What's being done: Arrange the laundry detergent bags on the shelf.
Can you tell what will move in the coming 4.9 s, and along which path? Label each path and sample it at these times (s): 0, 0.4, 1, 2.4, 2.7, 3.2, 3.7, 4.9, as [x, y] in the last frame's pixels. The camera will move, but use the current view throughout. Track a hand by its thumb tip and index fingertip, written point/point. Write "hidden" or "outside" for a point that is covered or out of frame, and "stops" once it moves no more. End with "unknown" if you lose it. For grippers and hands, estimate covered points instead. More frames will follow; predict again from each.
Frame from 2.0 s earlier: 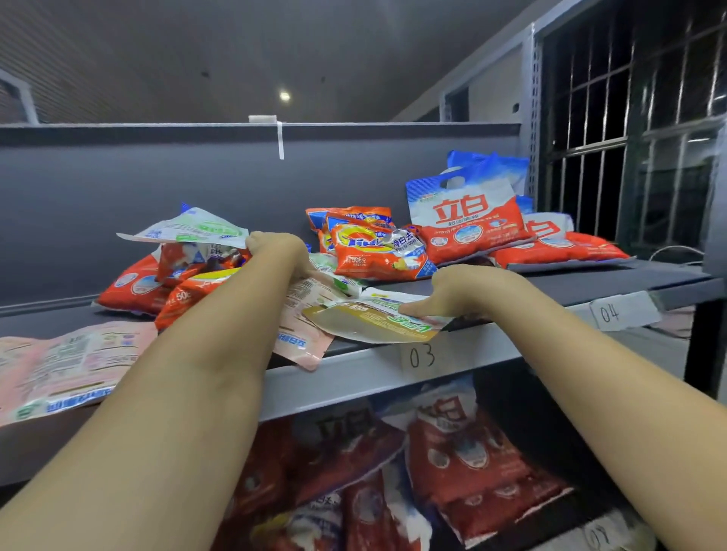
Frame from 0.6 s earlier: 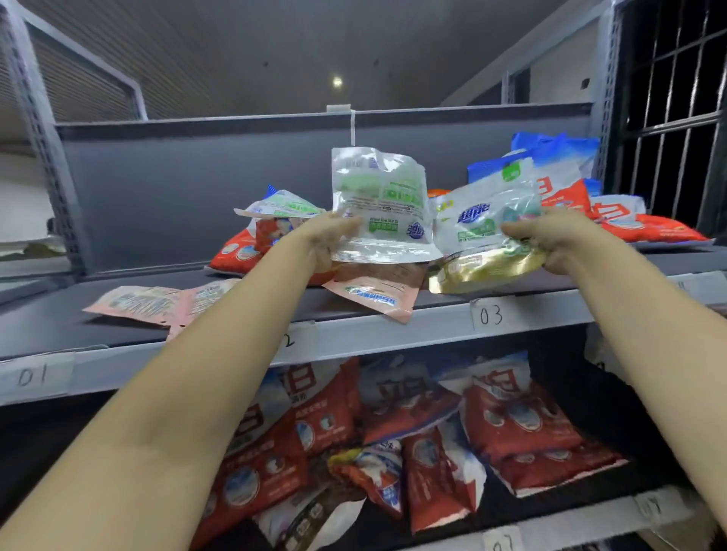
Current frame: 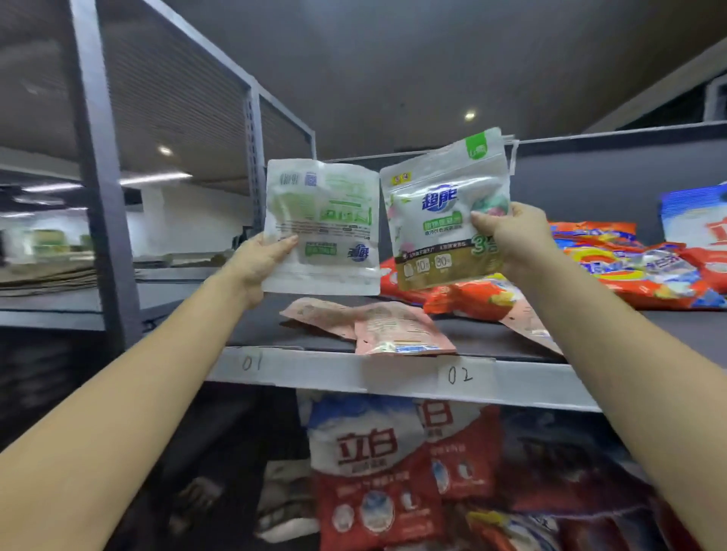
white and green detergent pouch: [323, 227] [237, 230] [247, 274] [248, 290] stops
white and gold detergent pouch: [448, 211] [340, 215] [322, 289] [337, 288] stops
orange Tide detergent bag: [483, 298] [483, 298] [483, 298] [460, 298] [462, 275] [483, 213] [608, 240] [673, 276]
white and green detergent pouch: [428, 234] [428, 234] [428, 234] [428, 234] [428, 234] hidden hidden [446, 239]
left hand: [298, 238]/[304, 236] [229, 239]/[232, 236] [232, 277]/[221, 269] [450, 267]/[437, 286] [441, 252]/[431, 257] [445, 185]/[453, 213] [573, 202]/[586, 198] [407, 229]/[408, 237]
right hand: [469, 219]/[474, 215] [336, 216]/[345, 212] [329, 271]/[327, 268] [485, 283]/[523, 284] [481, 248]/[501, 249] [492, 156]/[503, 163] [661, 207]/[670, 204] [482, 244]/[492, 255]

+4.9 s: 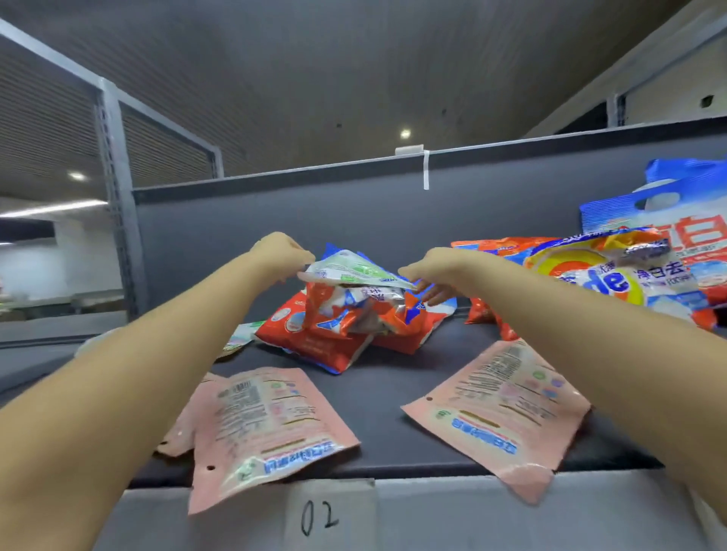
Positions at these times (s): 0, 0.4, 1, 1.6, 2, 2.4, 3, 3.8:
white and green detergent pouch: [352, 270] [331, 273] [294, 278] [93, 322] [60, 362] [60, 362] [60, 362] hidden
pink detergent pouch: [503, 409] [503, 409] [478, 364] [174, 294] [125, 337] stops
orange Tide detergent bag: [361, 309] [361, 309] [361, 309] [361, 309] [361, 309] [368, 312] [369, 314] [418, 293]
right hand: [398, 274]/[411, 286] [449, 355]/[447, 349] [454, 331]/[478, 328] [209, 277]/[217, 275] [215, 294]/[211, 305] [385, 314]/[397, 322] [360, 300]/[378, 312] [432, 279]/[428, 280]

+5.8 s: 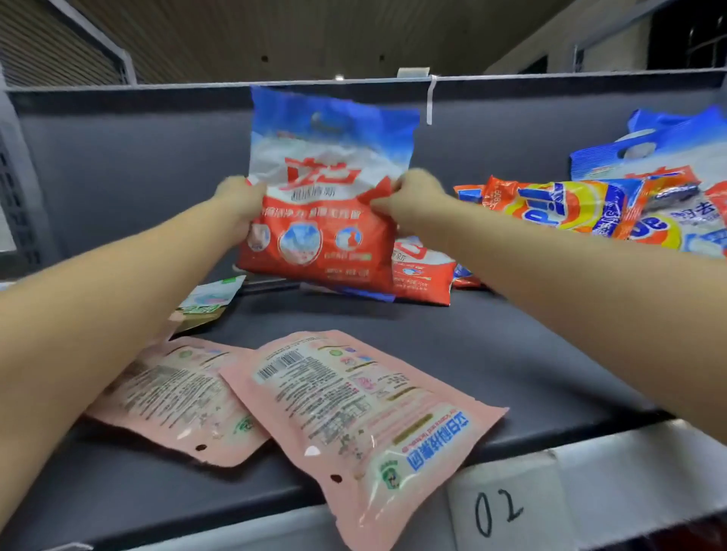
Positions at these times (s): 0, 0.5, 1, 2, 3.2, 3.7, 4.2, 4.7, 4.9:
red and blue Liby detergent bag: [326, 195] [638, 47] outside outside outside stops
red and blue Liby detergent bag: [420, 270] [420, 270] [420, 270] [420, 270] [380, 255] [360, 148] outside outside outside
right hand: [368, 205]/[374, 209] outside outside outside [412, 271]/[428, 267] [397, 174]/[436, 177] outside outside outside

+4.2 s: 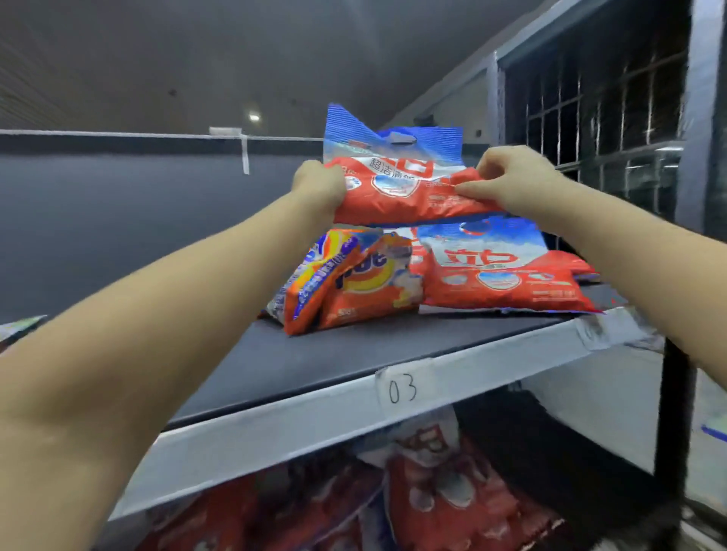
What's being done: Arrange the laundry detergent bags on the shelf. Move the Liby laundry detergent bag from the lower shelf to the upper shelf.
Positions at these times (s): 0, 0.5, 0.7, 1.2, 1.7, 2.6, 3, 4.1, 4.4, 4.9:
red and blue Liby detergent bag: [400, 173] [569, 248] [576, 252] [563, 254] stops
pink detergent pouch: [48, 417] [48, 417] [48, 417] [48, 417] [48, 417] [4, 412] [81, 305] [78, 328] [90, 332] [90, 332]
left hand: [330, 173]/[331, 176] [531, 231]/[512, 238] [539, 230]/[523, 246] [437, 249]/[412, 253] [96, 332]/[75, 340] outside outside outside outside outside
right hand: [450, 188]/[468, 185] [618, 273]/[639, 279] [626, 259]/[642, 259] [478, 222]/[471, 214] [193, 334]/[194, 318] [20, 435]/outside [104, 289]/[65, 295] [45, 336]/[75, 327] [7, 336]/[17, 324] outside

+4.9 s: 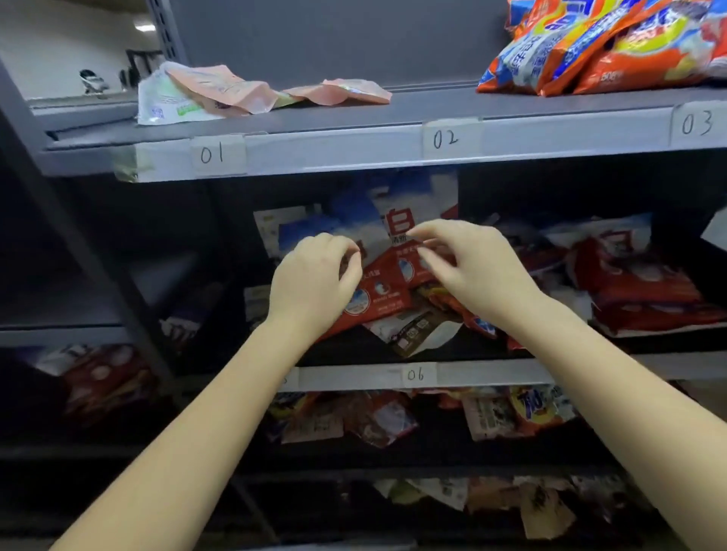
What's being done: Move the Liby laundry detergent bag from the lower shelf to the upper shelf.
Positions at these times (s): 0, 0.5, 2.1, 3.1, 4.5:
red and blue Liby detergent bag: [358, 278] [345, 277] outside outside outside
left hand: [357, 250]/[354, 248] [303, 260]/[282, 255] outside outside [629, 255]/[618, 253]
right hand: [420, 248]/[406, 228] [381, 280]/[392, 271] outside outside [724, 268]/[700, 258]

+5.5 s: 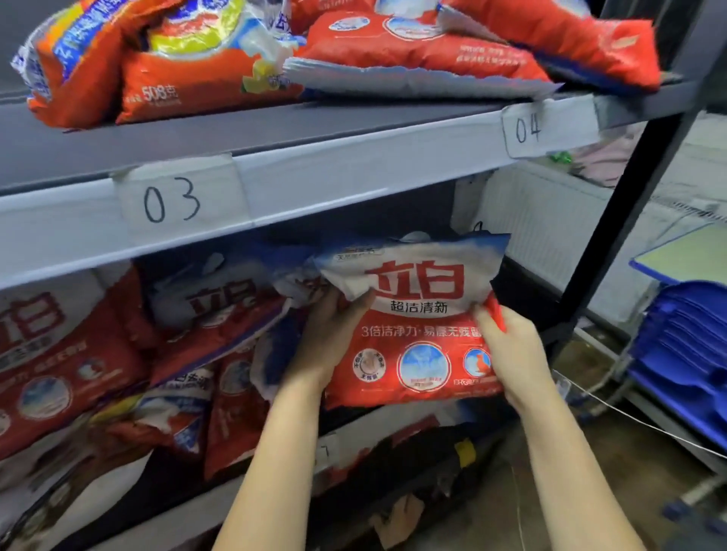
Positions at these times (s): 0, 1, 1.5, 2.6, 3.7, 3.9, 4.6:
red and blue Liby detergent bag: [415, 322] outside outside outside hidden hidden hidden
red and blue Liby detergent bag: [241, 403] [241, 403] [241, 403] [241, 403] [306, 397] [351, 448] hidden
left hand: [381, 290]/[377, 281] outside outside [324, 375]/[317, 355] [259, 394]/[249, 378] [298, 397]/[285, 378] outside
right hand: [470, 301]/[464, 320] outside outside [432, 353]/[440, 364] [320, 355]/[309, 356] [381, 379]/[364, 367] unknown

